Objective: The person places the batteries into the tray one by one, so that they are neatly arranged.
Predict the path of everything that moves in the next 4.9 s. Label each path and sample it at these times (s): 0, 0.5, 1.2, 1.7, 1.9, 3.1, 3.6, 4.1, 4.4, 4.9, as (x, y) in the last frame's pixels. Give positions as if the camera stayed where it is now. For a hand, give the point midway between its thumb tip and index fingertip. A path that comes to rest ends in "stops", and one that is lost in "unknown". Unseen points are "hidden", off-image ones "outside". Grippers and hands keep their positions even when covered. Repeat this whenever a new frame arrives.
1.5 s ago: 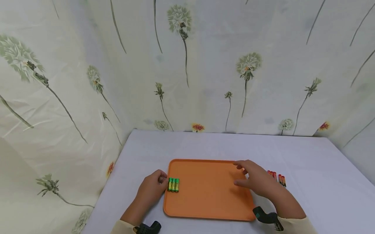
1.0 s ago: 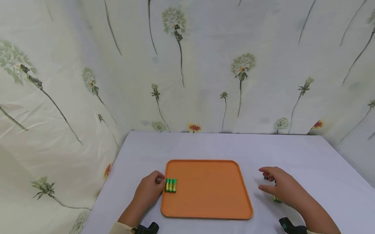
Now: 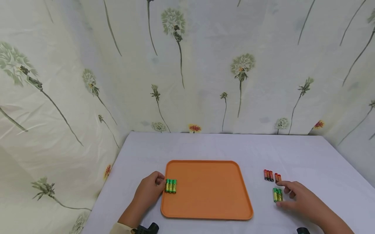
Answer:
green and yellow battery: (280, 195) (280, 195) (280, 195) (281, 194) (281, 194) (267, 183) (256, 180) (235, 176) (226, 174) (214, 176)
right hand: (278, 191) (279, 193) (280, 193) (280, 192) (280, 191) (268, 182) (256, 179) (238, 175) (230, 173) (218, 174)

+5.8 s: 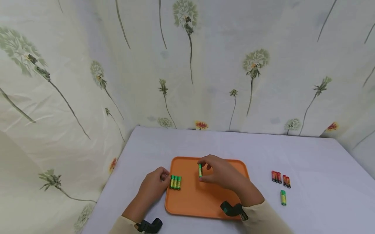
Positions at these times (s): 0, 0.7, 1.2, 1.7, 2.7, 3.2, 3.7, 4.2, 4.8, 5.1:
green and yellow battery: (200, 170) (184, 176) (185, 179) (183, 182) stops
right hand: (205, 170) (190, 176) (190, 179) (188, 182) (186, 181) (187, 181) (189, 181) (200, 175) (234, 174) (249, 177)

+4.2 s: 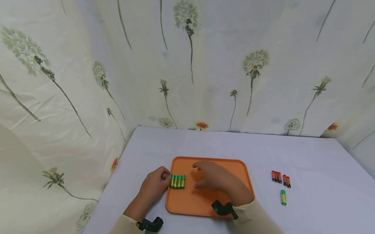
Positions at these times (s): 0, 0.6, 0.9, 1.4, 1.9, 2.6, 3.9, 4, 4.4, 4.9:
green and yellow battery: (284, 197) (284, 197) (284, 197) (284, 197) (284, 197) (283, 195) (276, 190) (274, 189) (266, 184) (248, 173)
right hand: (200, 175) (234, 174) (250, 177) (271, 183) (280, 188) (279, 193) (274, 187) (272, 186) (264, 182) (249, 172)

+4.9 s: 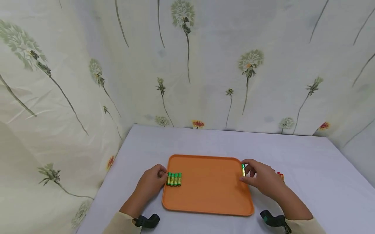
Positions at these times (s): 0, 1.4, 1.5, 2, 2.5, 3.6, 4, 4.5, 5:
green and yellow battery: (243, 170) (189, 175) (187, 176) (183, 179) stops
right hand: (244, 169) (193, 174) (190, 176) (187, 179) (187, 180) (187, 180) (187, 179) (188, 177) (194, 174)

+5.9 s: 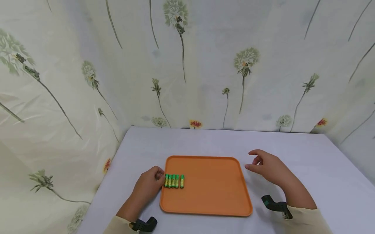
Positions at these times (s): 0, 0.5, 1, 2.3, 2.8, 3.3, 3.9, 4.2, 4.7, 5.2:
red and black battery: (280, 177) (280, 177) (280, 177) (282, 177) (284, 177) (275, 170) (247, 167) (233, 170) (213, 170) (199, 170)
right hand: (251, 159) (281, 168) (281, 176) (282, 175) (283, 174) (275, 169) (250, 166) (236, 169) (217, 169) (204, 170)

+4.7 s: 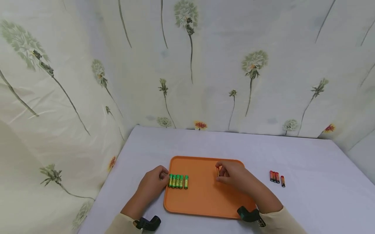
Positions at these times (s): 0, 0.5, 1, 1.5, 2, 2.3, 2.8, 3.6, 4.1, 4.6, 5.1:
red and black battery: (218, 172) (204, 171) (193, 174) (189, 179) (188, 180) stops
right hand: (222, 171) (209, 172) (197, 175) (194, 178) (193, 179) (192, 179) (193, 177) (202, 174) (219, 166) (237, 166) (261, 167)

